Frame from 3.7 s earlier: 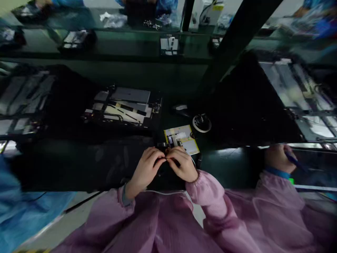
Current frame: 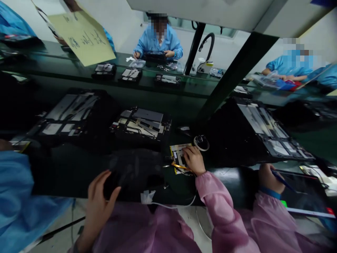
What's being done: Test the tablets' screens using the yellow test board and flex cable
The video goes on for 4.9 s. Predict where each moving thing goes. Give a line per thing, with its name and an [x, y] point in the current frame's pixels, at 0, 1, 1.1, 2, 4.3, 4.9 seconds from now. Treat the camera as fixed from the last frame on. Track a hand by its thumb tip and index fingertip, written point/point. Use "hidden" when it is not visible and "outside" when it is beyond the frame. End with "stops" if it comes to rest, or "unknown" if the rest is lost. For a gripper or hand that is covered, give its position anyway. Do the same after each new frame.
black tablet screen panel: [134, 173] [129, 166] [133, 165] [134, 165] [139, 161] [136, 163]
left hand: [117, 186]/[111, 171] [107, 150]/[111, 147] [109, 152]/[111, 148] [105, 155]/[108, 152] [107, 150]/[111, 147] [106, 151]/[111, 147]
right hand: [185, 151]/[182, 149] [156, 177]/[154, 167] [175, 163]/[171, 158] [186, 154]/[181, 149] [161, 189]/[156, 182] [158, 194]/[154, 186]

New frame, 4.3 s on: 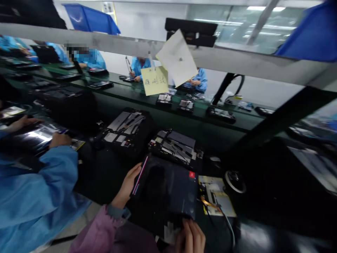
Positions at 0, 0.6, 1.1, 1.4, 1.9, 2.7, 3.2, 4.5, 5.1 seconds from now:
right hand: [186, 233]/[184, 221] [184, 239]/[180, 225] [189, 236]/[185, 224] [189, 236]/[185, 224] [190, 237]/[186, 222] [172, 227]/[169, 211] [172, 203]/[174, 188] [165, 223]/[162, 211] [176, 228]/[173, 212]

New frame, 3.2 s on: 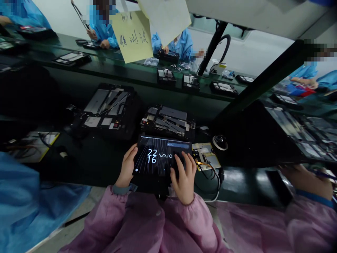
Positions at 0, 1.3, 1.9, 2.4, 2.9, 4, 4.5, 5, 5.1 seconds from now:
black tablet screen panel: [163, 157] [163, 156] [163, 156] [159, 158] [155, 158] [155, 160] [156, 160] [157, 159] [159, 158]
white charging cable: [219, 188] [219, 188] [219, 188] [209, 204] [213, 194] [208, 191] [207, 192] [202, 197] [202, 197]
left hand: [136, 147]/[137, 144] [136, 147]/[137, 144] [136, 147]/[137, 145] [138, 153]/[136, 147] [137, 155]/[135, 154] [137, 157]/[138, 153] unknown
right hand: [174, 169]/[174, 157] [171, 185]/[166, 177] [180, 186]/[177, 176] [214, 168]/[212, 165] [207, 162]/[206, 163] [200, 159]/[197, 161] [199, 160]/[196, 163] [195, 161]/[194, 159] [196, 161]/[194, 159]

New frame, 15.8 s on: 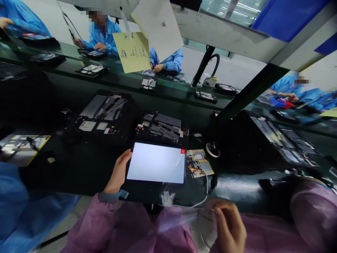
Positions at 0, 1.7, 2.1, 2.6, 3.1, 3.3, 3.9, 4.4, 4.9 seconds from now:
black tablet screen panel: [157, 163] hidden [151, 169] [151, 169] [151, 169] [151, 169] [151, 169] [151, 169] [154, 168]
orange flex cable: [193, 169] [193, 169] [193, 169] [196, 172] [196, 172] [196, 172] [187, 161] [189, 162] [194, 165]
white charging cable: [206, 193] [206, 193] [204, 202] [206, 203] [207, 204] [208, 204] [195, 210] stops
right hand: [214, 206]/[213, 209] [202, 160]/[198, 156] [213, 186]/[206, 181] [208, 184]/[205, 184] [207, 184]/[205, 186] [210, 181]/[207, 181] [191, 163]/[190, 161] [192, 161]/[191, 159] [179, 168]/[179, 161]

